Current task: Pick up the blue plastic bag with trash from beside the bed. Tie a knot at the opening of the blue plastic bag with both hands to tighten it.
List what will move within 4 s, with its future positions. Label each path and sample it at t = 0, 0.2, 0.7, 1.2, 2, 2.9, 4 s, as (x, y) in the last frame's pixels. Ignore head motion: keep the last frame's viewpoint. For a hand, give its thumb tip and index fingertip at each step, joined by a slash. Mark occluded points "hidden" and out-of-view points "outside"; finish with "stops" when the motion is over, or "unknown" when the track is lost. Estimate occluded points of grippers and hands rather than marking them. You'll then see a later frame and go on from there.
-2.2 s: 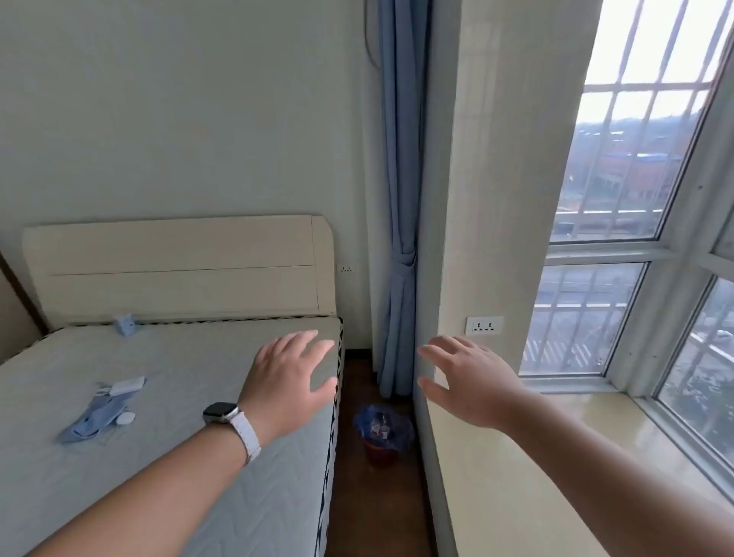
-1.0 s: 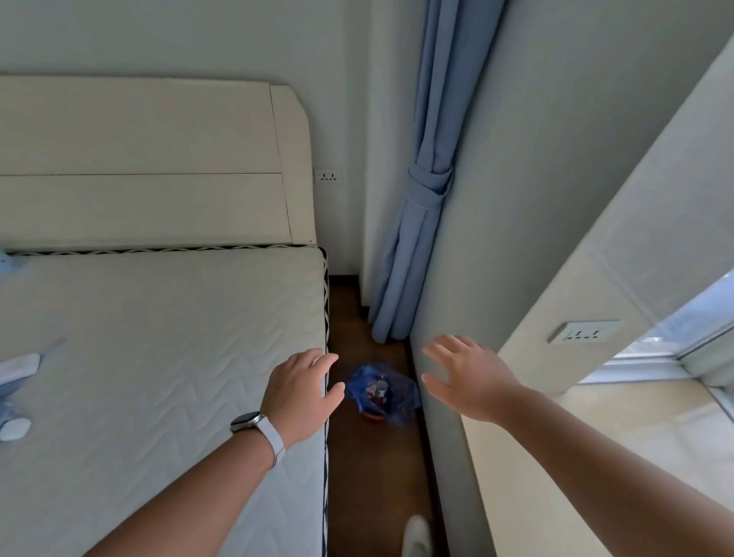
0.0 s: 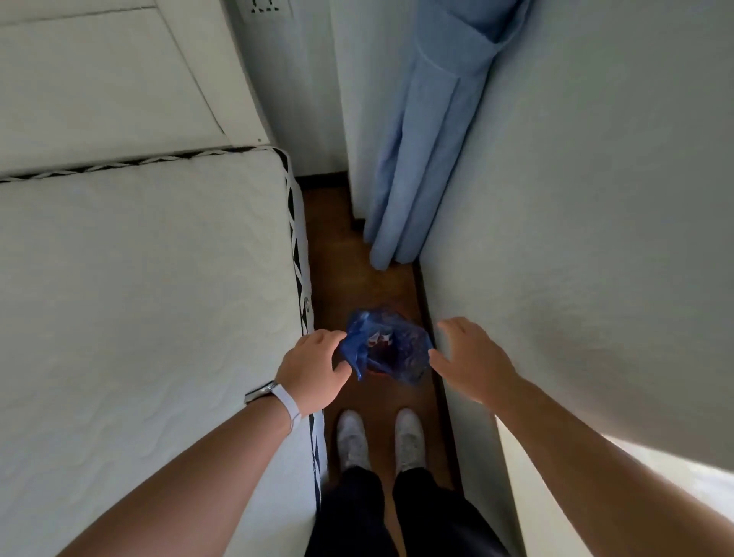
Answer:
blue plastic trash bag: (385, 343) (385, 343) (384, 341) (383, 342) (379, 336) (429, 346) (387, 429)
left hand: (346, 358)/(341, 332) (354, 351)/(347, 330) (367, 361)/(359, 363) (358, 354)/(358, 363) (367, 327)/(363, 335) (422, 271)/(413, 279) (475, 173)/(505, 293)
right hand: (431, 347)/(439, 321) (415, 346)/(423, 331) (416, 350)/(429, 340) (416, 360)/(415, 365) (414, 341)/(414, 345) (486, 277)/(502, 297) (495, 237)/(532, 199)

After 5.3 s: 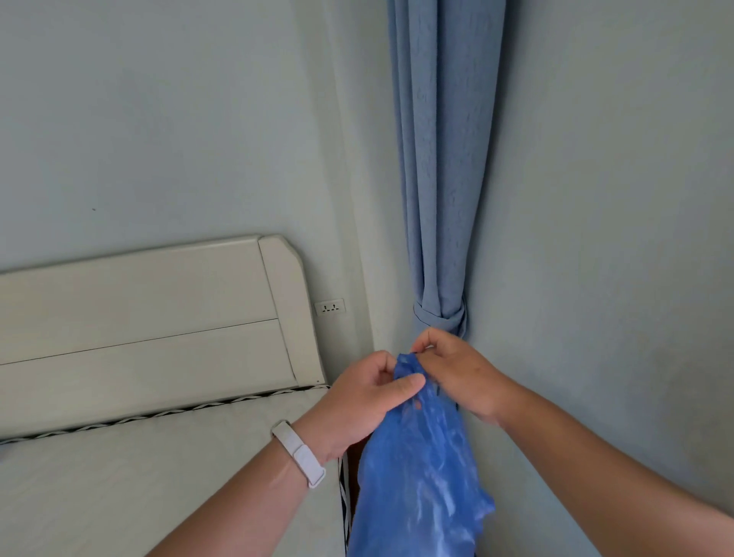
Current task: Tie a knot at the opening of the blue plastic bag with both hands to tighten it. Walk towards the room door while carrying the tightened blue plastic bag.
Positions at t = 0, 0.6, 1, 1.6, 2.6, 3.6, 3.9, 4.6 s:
blue plastic trash bag: (417, 477) (403, 482) (398, 475) (391, 476) (394, 481) (366, 477) (370, 493) (373, 483)
left hand: (422, 378)/(410, 388) (393, 385)/(382, 392) (388, 368)/(376, 375) (387, 364)/(371, 380) (363, 379)/(363, 385) (353, 364)/(359, 373) (364, 379)/(363, 374) (360, 374)/(372, 373)
right hand: (412, 359)/(410, 362) (396, 390)/(400, 398) (426, 410)/(415, 418) (399, 393)/(376, 378) (412, 378)/(413, 390) (380, 360)/(379, 370) (361, 360)/(357, 370) (371, 463)/(361, 391)

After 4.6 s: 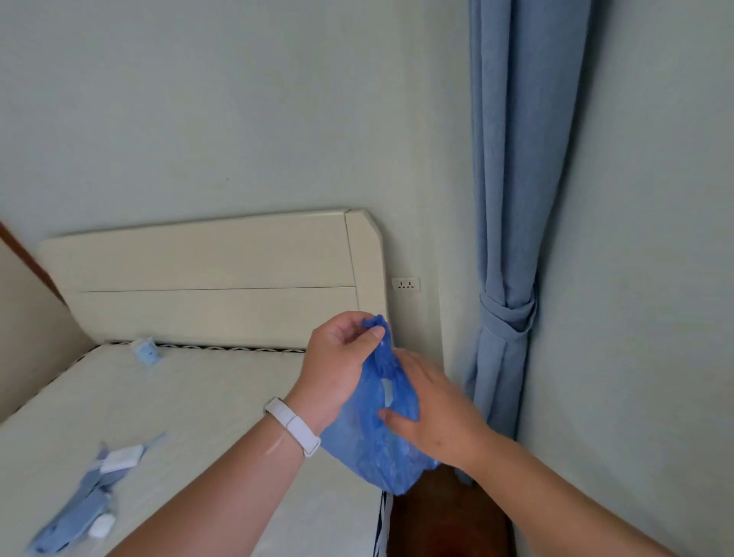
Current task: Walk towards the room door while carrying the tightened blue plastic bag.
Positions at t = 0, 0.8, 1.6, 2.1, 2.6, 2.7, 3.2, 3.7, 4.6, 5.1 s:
blue plastic trash bag: (374, 423) outside hidden hidden hidden hidden hidden hidden hidden hidden
left hand: (379, 331)/(385, 329) outside unknown
right hand: (379, 409)/(386, 350) outside unknown

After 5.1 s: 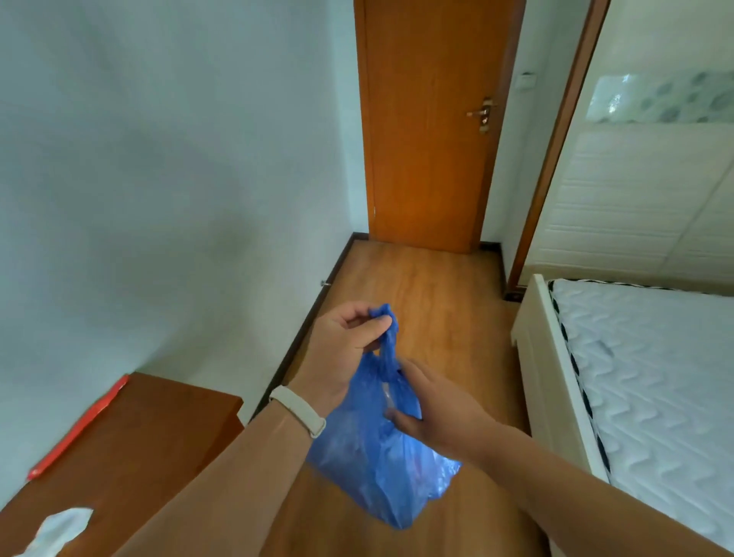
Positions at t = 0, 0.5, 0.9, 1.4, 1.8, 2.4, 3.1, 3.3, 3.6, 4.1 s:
blue plastic trash bag: (380, 446) (369, 306) (385, 248) (400, 194) (401, 177) (398, 150) (395, 134) (390, 136) (379, 139) (369, 147)
left hand: (389, 320)/(390, 316) (381, 233)/(382, 230) (389, 195)/(390, 191) (403, 153)/(404, 148) (406, 143)/(407, 140) (402, 126)/(404, 121) (394, 114)/(395, 111) (388, 117)/(389, 115) (377, 123)/(377, 120) (369, 135)/(368, 135)
right hand: (384, 410)/(385, 355) (373, 290)/(382, 260) (385, 232)/(385, 221) (400, 185)/(401, 175) (404, 171)/(406, 164) (401, 145)/(402, 141) (395, 134)/(393, 128) (390, 137)/(388, 132) (380, 141)/(378, 137) (372, 149)/(370, 146)

